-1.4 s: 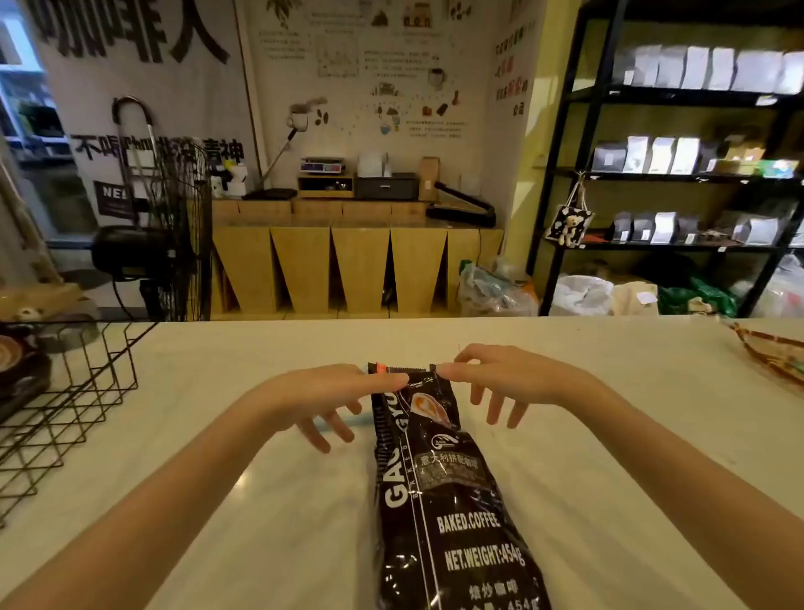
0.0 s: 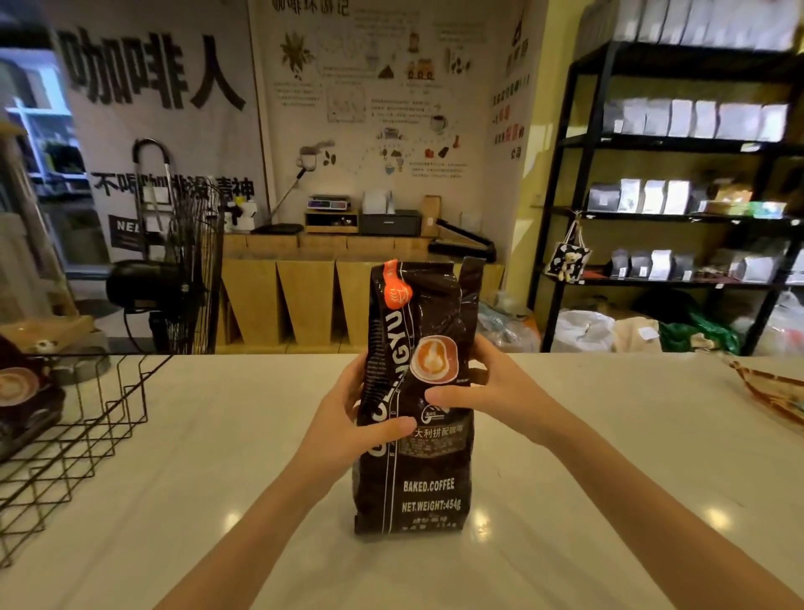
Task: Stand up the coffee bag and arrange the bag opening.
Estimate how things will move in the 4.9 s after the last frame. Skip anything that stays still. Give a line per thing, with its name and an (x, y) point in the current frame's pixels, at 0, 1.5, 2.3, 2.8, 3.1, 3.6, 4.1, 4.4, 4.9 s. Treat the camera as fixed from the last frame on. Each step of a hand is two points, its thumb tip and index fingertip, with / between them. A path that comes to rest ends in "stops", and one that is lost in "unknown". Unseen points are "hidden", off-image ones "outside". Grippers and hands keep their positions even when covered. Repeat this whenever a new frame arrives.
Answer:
dark brown coffee bag: (417, 409) (427, 419) (429, 414) (434, 416) (438, 420) (426, 415) (431, 422) stops
left hand: (419, 424)/(387, 349) (429, 407)/(401, 359) (413, 374)/(408, 359) (414, 363)/(410, 349) (413, 367)/(411, 355) (384, 347)/(389, 353) (440, 350)/(422, 316) (431, 347)/(414, 317) (408, 302)/(420, 310)
right hand: (420, 395)/(434, 335) (379, 332)/(388, 326) (371, 329)/(385, 321) (375, 237)/(393, 275) (378, 243)/(393, 279) (464, 229)/(467, 204) (432, 357)/(434, 337) (434, 353)/(429, 336) (449, 344)/(434, 340)

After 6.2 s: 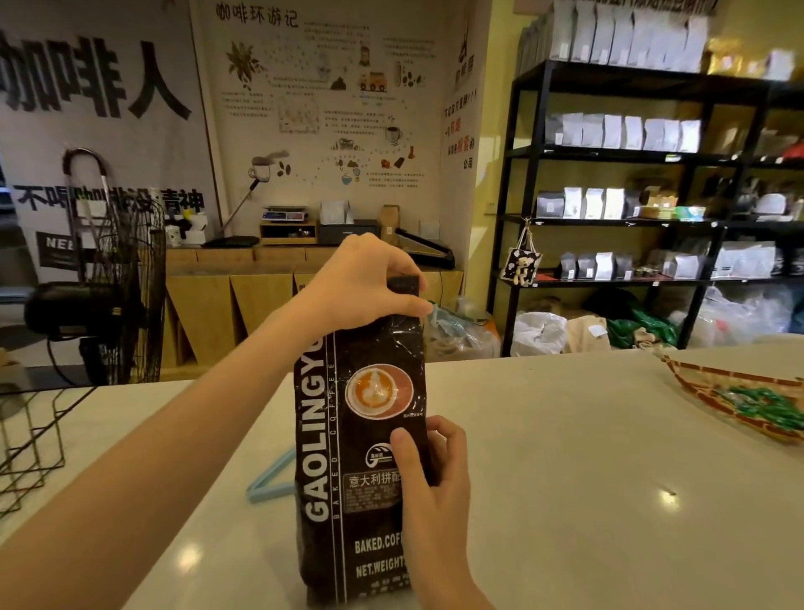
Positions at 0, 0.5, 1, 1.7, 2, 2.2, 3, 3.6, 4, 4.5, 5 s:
left hand: (436, 302)/(431, 285) (421, 281)/(415, 273) (442, 285)/(439, 275) (443, 288)/(429, 304) (446, 288)/(428, 304) (437, 283)/(418, 299) (324, 366)/(344, 379) (341, 340)/(344, 340) (334, 341)/(345, 331) (321, 323)/(349, 320) (330, 351)/(335, 318)
right hand: (391, 438)/(408, 422) (406, 434)/(397, 432) (406, 444)/(405, 415) (374, 449)/(390, 424) (377, 455)/(390, 438) (373, 442)/(382, 409) (377, 379)/(370, 370) (375, 346)/(373, 337) (381, 344)/(372, 332) (378, 341)/(375, 326) (378, 356)/(372, 337)

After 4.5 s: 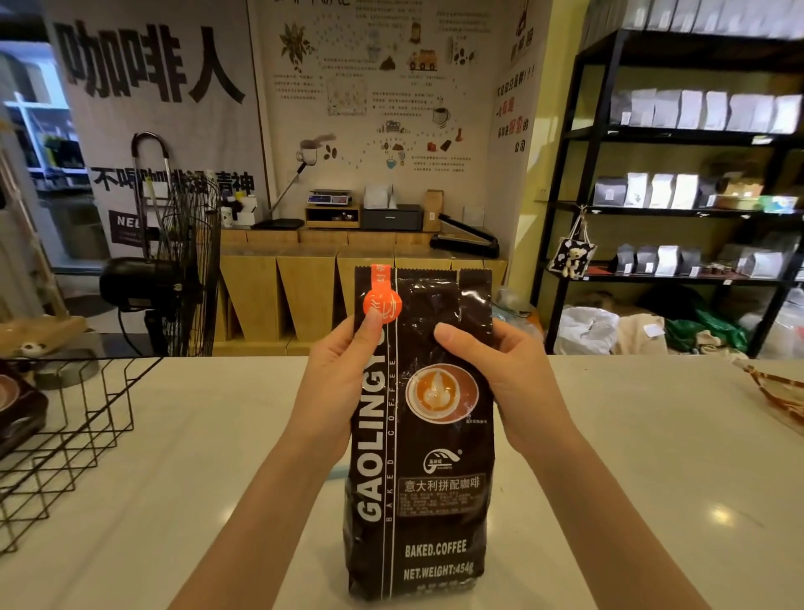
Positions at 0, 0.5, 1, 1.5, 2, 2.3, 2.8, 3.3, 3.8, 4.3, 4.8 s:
dark brown coffee bag: (421, 443) (420, 434) (412, 402) (418, 405) (417, 414) (415, 420) (413, 424) (414, 427) (419, 449) stops
left hand: (385, 313)/(414, 311) (392, 342)/(396, 307) (382, 348)/(380, 313) (418, 357)/(409, 337) (405, 348)/(410, 346) (417, 358)/(407, 339) (380, 331)/(404, 341) (376, 331)/(398, 304) (404, 358)/(409, 325) (407, 358)/(404, 334) (394, 337)/(407, 348)
right hand: (444, 335)/(439, 319) (441, 350)/(433, 329) (447, 351)/(436, 343) (431, 356)/(430, 341) (442, 349)/(429, 348) (436, 353)/(428, 342) (453, 343)/(434, 343) (458, 346)/(448, 324) (454, 359)/(441, 322) (448, 355)/(433, 337) (451, 347)/(437, 341)

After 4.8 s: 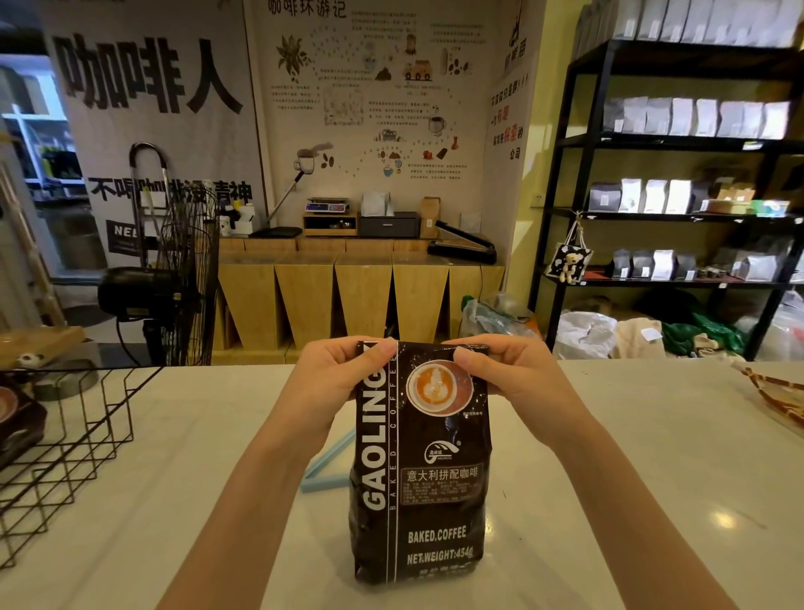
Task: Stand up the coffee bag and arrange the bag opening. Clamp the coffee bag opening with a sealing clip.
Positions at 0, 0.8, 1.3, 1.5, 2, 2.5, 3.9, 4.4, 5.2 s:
dark brown coffee bag: (421, 459) (427, 466) (432, 463) (431, 464) (433, 462) (431, 462) (426, 482) (419, 477) (409, 480)
light blue sealing clip: (330, 467) (330, 467) (330, 467) (330, 467) (351, 383) (373, 348) (431, 373) (424, 368) (421, 363)
left hand: (396, 344)/(409, 355) (400, 343)/(420, 346) (355, 348)/(379, 366) (323, 477)/(332, 459) (330, 386)/(334, 383) (338, 342)/(354, 336) (392, 374)/(402, 348) (384, 370)/(388, 341) (452, 358)/(441, 327)
right hand: (453, 353)/(439, 347) (456, 348)/(447, 342) (457, 348)/(453, 342) (455, 349)/(451, 342) (458, 346)/(456, 342) (459, 346)/(457, 342) (473, 329)/(437, 336) (468, 368)/(455, 356) (458, 360)/(450, 354)

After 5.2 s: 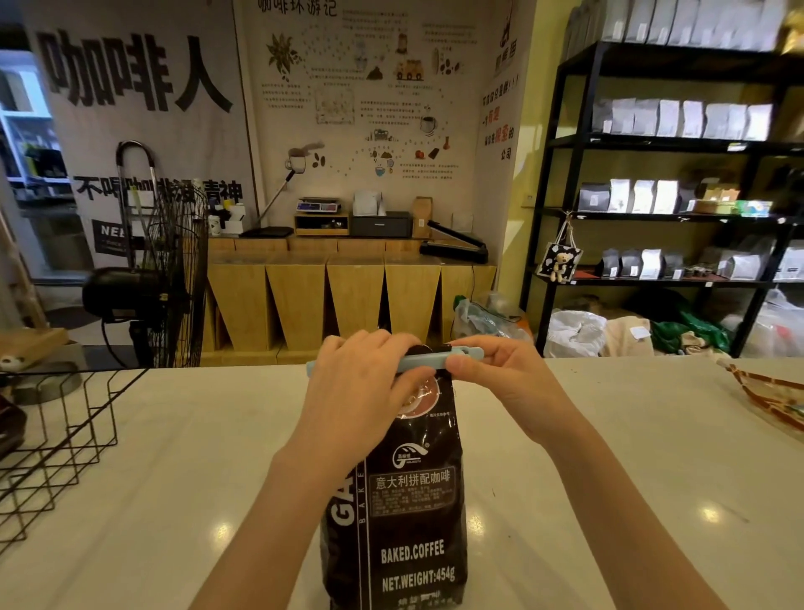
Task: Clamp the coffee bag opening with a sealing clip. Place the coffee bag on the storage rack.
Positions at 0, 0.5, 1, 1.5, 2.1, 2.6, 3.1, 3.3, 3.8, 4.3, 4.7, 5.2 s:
dark brown coffee bag: (396, 480) (391, 477) (391, 476) (390, 480) (388, 478) (387, 477) (384, 479) (386, 476) (390, 475) (392, 474) (389, 471) (180, 380)
light blue sealing clip: (404, 362) (393, 355) (392, 359) (384, 370) (381, 366) (377, 364) (378, 366) (374, 364) (383, 363) (388, 365) (386, 367) (120, 249)
left hand: (438, 357)/(428, 327) (428, 351)/(417, 340) (427, 347)/(423, 322) (424, 356)/(416, 338) (418, 351)/(407, 332) (411, 345)/(401, 330) (409, 347)/(402, 335) (406, 345)/(400, 334) (400, 386)/(351, 277) (372, 467)/(363, 430) (363, 453)/(364, 427) (122, 366)/(127, 329)
right hand: (445, 359)/(438, 354) (445, 350)/(431, 341) (449, 360)/(435, 336) (439, 374)/(430, 349) (433, 365)/(431, 349) (428, 360)/(427, 338) (432, 360)/(416, 343) (430, 361)/(419, 340) (441, 359)/(425, 348) (444, 361)/(427, 356) (438, 451)/(411, 459) (256, 346)/(227, 369)

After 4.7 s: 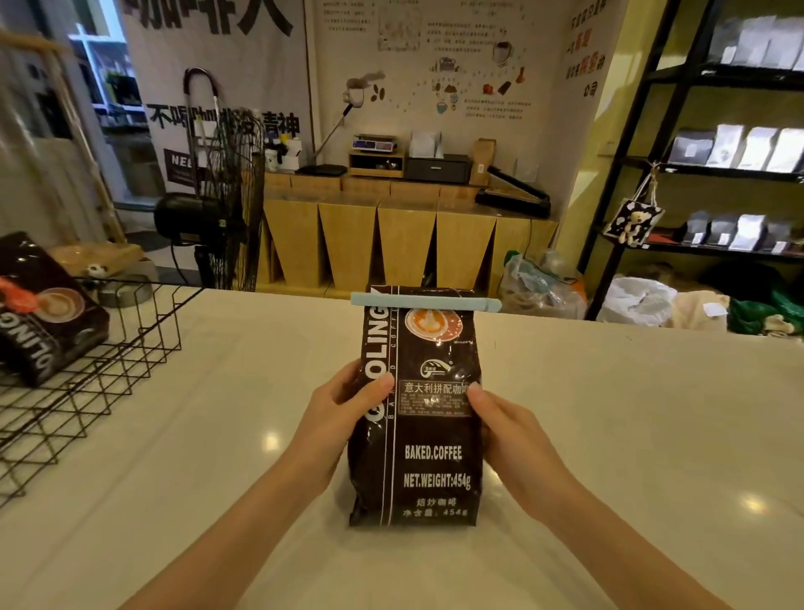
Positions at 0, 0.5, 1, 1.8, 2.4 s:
dark brown coffee bag: (418, 405) (226, 290) outside outside outside
light blue sealing clip: (425, 302) (210, 152) outside outside outside
left hand: (395, 384)/(398, 361) (171, 267)/(177, 235) outside outside outside
right hand: (469, 393)/(442, 398) (298, 266)/(269, 286) outside outside outside

